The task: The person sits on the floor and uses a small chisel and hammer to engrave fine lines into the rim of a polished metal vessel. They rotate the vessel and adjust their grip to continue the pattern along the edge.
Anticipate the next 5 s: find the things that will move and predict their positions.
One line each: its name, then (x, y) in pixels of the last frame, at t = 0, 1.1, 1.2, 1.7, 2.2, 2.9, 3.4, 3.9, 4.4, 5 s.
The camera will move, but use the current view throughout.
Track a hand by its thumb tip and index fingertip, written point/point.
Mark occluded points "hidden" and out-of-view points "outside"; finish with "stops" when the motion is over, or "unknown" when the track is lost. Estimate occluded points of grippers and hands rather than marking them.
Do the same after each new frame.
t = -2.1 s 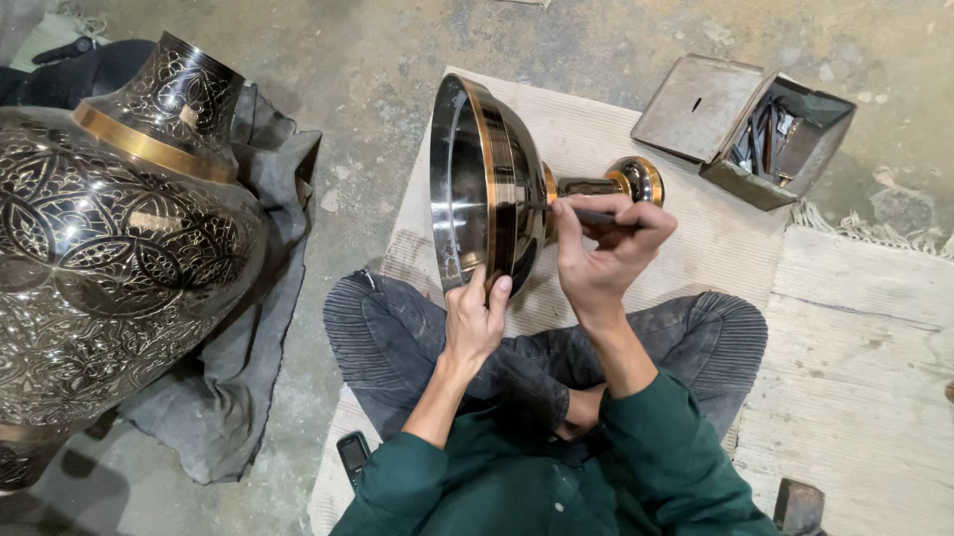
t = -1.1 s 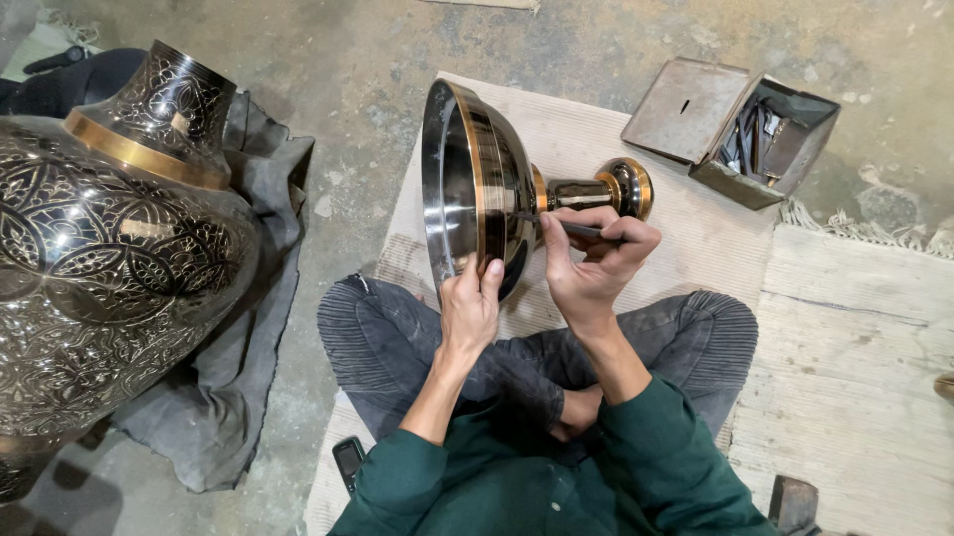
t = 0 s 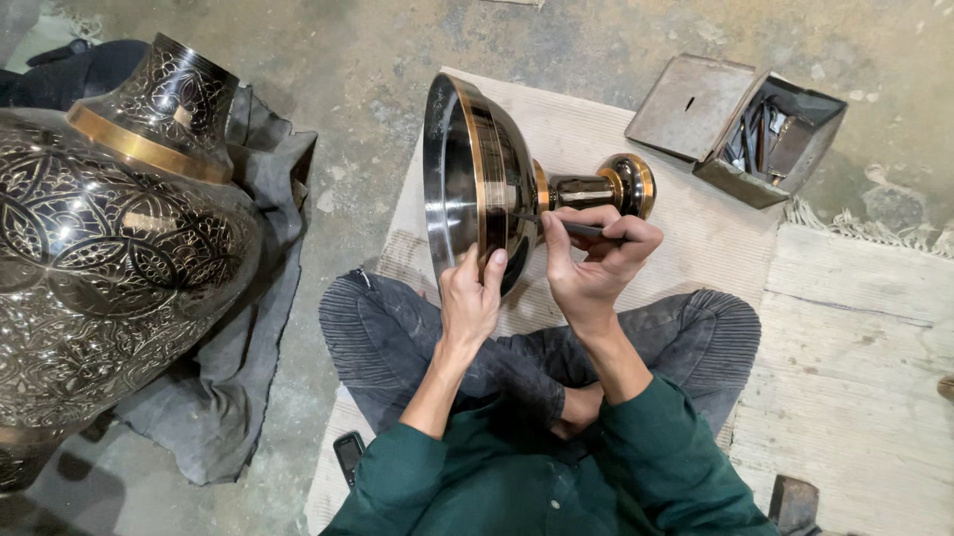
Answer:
polished black and brass stemmed vessel: (504, 186) (506, 182) (506, 182) (503, 183) (503, 184) (501, 189) (514, 207) (568, 233) (567, 223) (565, 210)
dark metal dividers: (584, 229) (585, 230) (584, 230) (583, 235) (580, 236) (827, 313) (812, 514) (794, 461) (777, 442) (777, 445)
left hand: (500, 251)/(496, 257) (499, 247)/(492, 258) (499, 257)/(491, 260) (495, 251)/(492, 256) (497, 235)/(493, 246) (494, 244)/(490, 249) (499, 214)/(504, 220) (546, 191)/(542, 215) (553, 151)/(540, 176) (557, 126)/(558, 146)
right hand: (546, 217)/(604, 228) (549, 216)/(607, 227) (548, 216)/(606, 227) (544, 221)/(605, 233) (542, 224)/(601, 235) (777, 290)/(880, 301) (781, 491)/(847, 500) (775, 444)/(827, 434) (778, 439)/(805, 414) (704, 471)/(726, 472)

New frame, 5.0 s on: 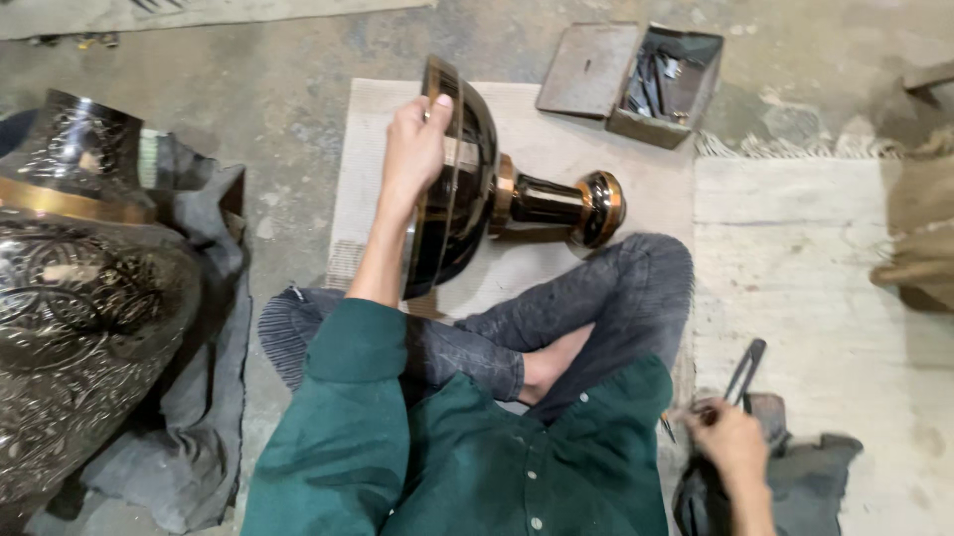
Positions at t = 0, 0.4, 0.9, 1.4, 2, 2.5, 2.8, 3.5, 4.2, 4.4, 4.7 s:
polished black and brass stemmed vessel: (474, 182) (476, 194) (487, 195) (480, 186) (500, 182) (508, 270) (525, 276) (526, 211) (501, 188) (496, 191) (489, 198)
orange-handled engraving tool: (668, 427) (681, 431) (744, 441) (829, 512) outside (737, 452) (617, 273) (586, 169) (556, 156) (553, 154) (548, 155)
left hand: (443, 102)/(453, 123) (443, 104)/(439, 125) (465, 91)/(456, 106) (456, 42)/(445, 60) (492, 80)/(475, 96) (511, 219)/(505, 228) (525, 217)/(518, 236) (506, 246)/(499, 255) (488, 235)/(488, 225) (483, 248)/(478, 239) (476, 257)/(474, 252)
right hand: (679, 415)/(700, 411) (670, 427)/(689, 420) (728, 432)/(730, 427) outside outside (703, 414)/(820, 341) (596, 263)/(638, 222) (551, 173)/(582, 145) (525, 181)/(542, 157) (519, 180)/(529, 163) (515, 182)/(523, 180)

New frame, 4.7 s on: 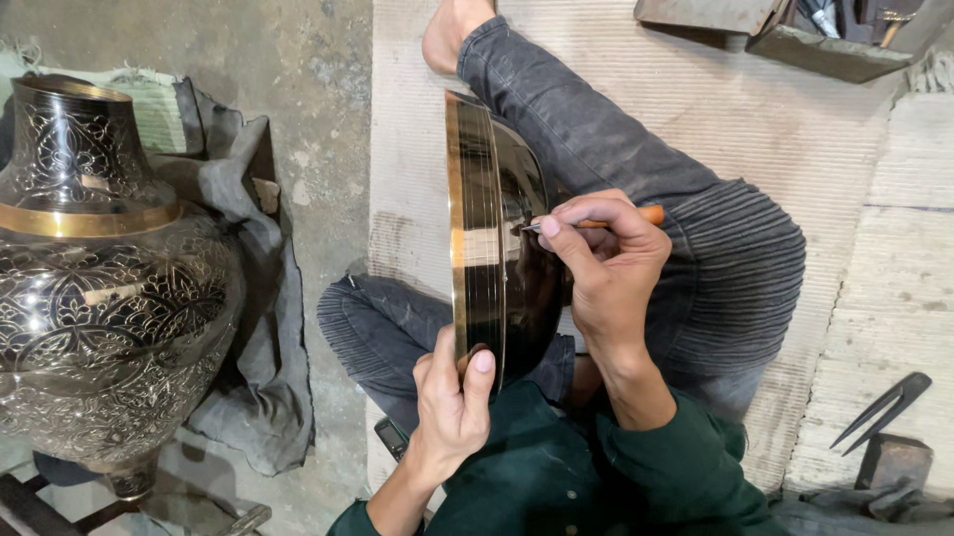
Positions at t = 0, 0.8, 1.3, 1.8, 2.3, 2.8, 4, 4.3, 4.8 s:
polished black and brass stemmed vessel: (510, 243) (502, 255) (499, 254) (499, 252) (499, 248) (500, 244) (510, 238) (508, 244) (505, 262)
orange-handled engraving tool: (593, 222) (584, 236) (582, 241) (583, 250) (585, 261) (584, 271) (587, 295) (586, 296) (587, 237)
left hand: (485, 349)/(488, 327) (478, 351)/(482, 336) (475, 346)/(482, 328) (474, 342)/(479, 328) (473, 335)/(479, 315) (473, 323)/(474, 309) (481, 302)/(481, 289) (492, 389)/(482, 370) (482, 334)/(487, 337)
right hand: (548, 222)/(559, 222) (541, 236)/(558, 245) (537, 241)/(557, 254) (536, 253)/(556, 267) (536, 266)/(556, 281) (537, 273)/(557, 294) (539, 297)/(557, 318) (540, 299)/(558, 317) (545, 236)/(564, 245)

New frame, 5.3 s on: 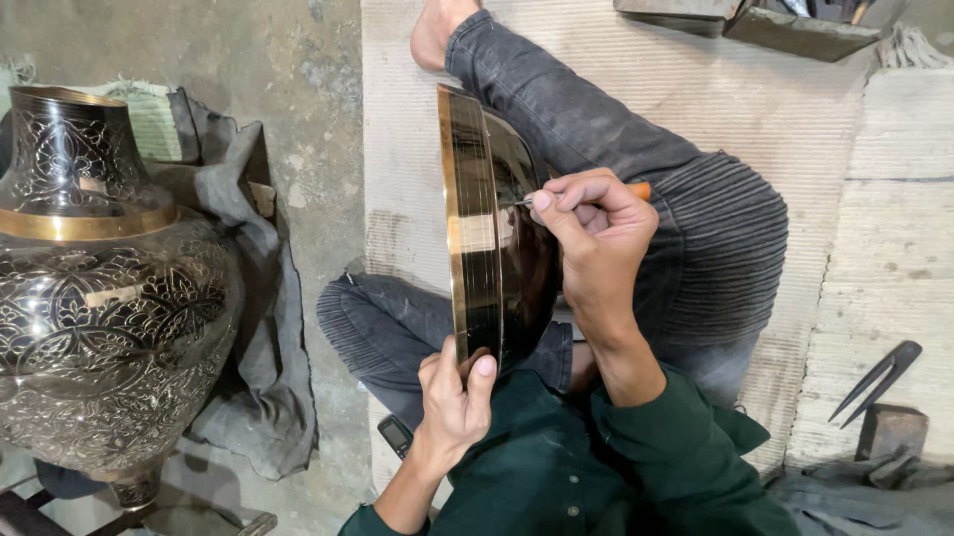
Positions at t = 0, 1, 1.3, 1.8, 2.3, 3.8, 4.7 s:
orange-handled engraving tool: (584, 198) (585, 207) (586, 213) (588, 231) (589, 245) (583, 196) (582, 205)
left hand: (489, 353)/(485, 343) (488, 340)/(485, 342) (486, 336)/(485, 340) (488, 335)/(485, 337) (488, 329)/(484, 332) (485, 335)/(480, 316) (490, 357)/(484, 352)
right hand: (541, 196)/(559, 206) (538, 211)/(559, 223) (541, 218)/(560, 233) (539, 234)/(563, 253) (543, 247)/(565, 269) (538, 197)/(559, 206) (537, 210)/(559, 223)

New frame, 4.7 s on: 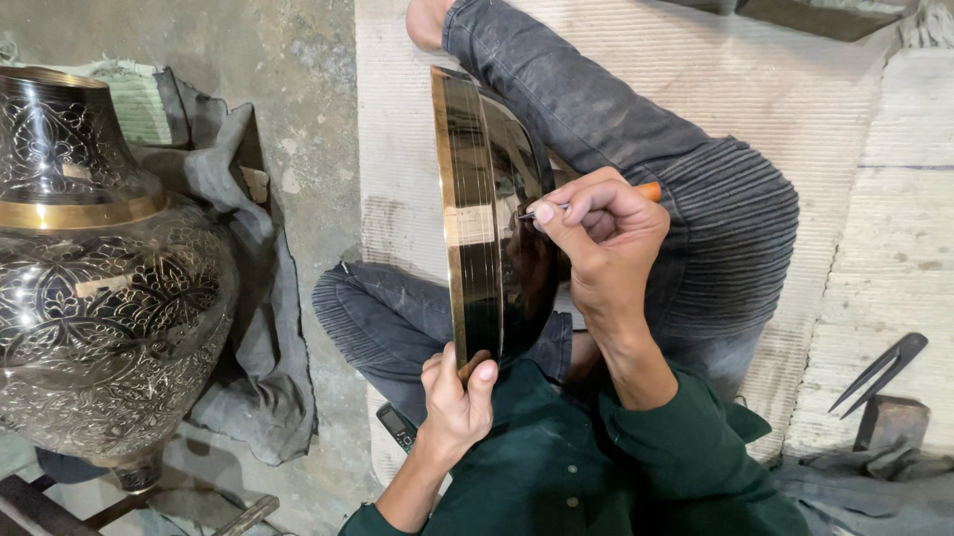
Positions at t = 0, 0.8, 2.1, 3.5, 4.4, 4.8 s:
polished black and brass stemmed vessel: (499, 222) (503, 217) (511, 202) (513, 197) (507, 216) (503, 216)
orange-handled engraving tool: (590, 203) (593, 224) (600, 240) (600, 246) (596, 187) (592, 187)
left hand: (493, 357)/(486, 351) (491, 348)/(484, 345) (491, 323)/(482, 330) (495, 315)/(484, 304) (497, 334)/(488, 327) (497, 347)/(487, 336)
right hand: (542, 208)/(566, 221) (545, 228)/(567, 247) (551, 241)/(574, 265) (551, 249)/(572, 271) (549, 191)/(571, 200) (545, 190)/(567, 200)

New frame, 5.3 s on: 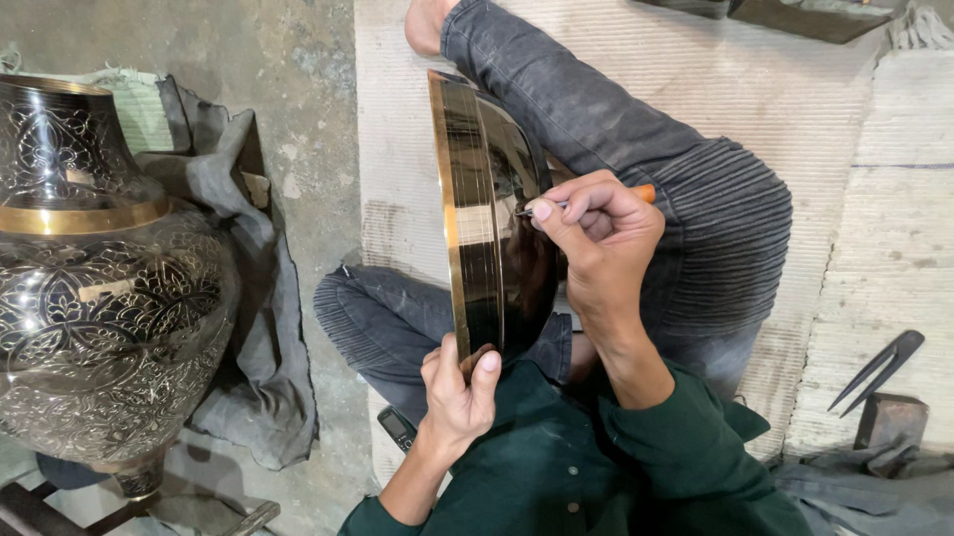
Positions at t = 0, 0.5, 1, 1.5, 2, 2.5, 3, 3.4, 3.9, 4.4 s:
orange-handled engraving tool: (587, 203) (587, 202) (589, 219) (590, 237) (590, 250) (589, 263) (589, 258) (585, 199) (588, 209) (587, 223)
left hand: (495, 349)/(487, 341) (494, 350)/(488, 342) (493, 346)/(487, 343) (494, 347)/(487, 342) (494, 344)/(487, 338) (492, 339)/(484, 340) (501, 364)/(493, 363) (491, 330)/(490, 344) (492, 327)/(493, 343) (493, 322)/(494, 338)
right hand: (540, 203)/(563, 219) (540, 206)/(563, 222) (540, 223)/(565, 240) (540, 242)/(567, 261) (541, 255)/(567, 278) (537, 271)/(564, 292) (541, 262)/(562, 283) (539, 204)/(566, 218) (541, 213)/(565, 230) (539, 228)/(566, 248)

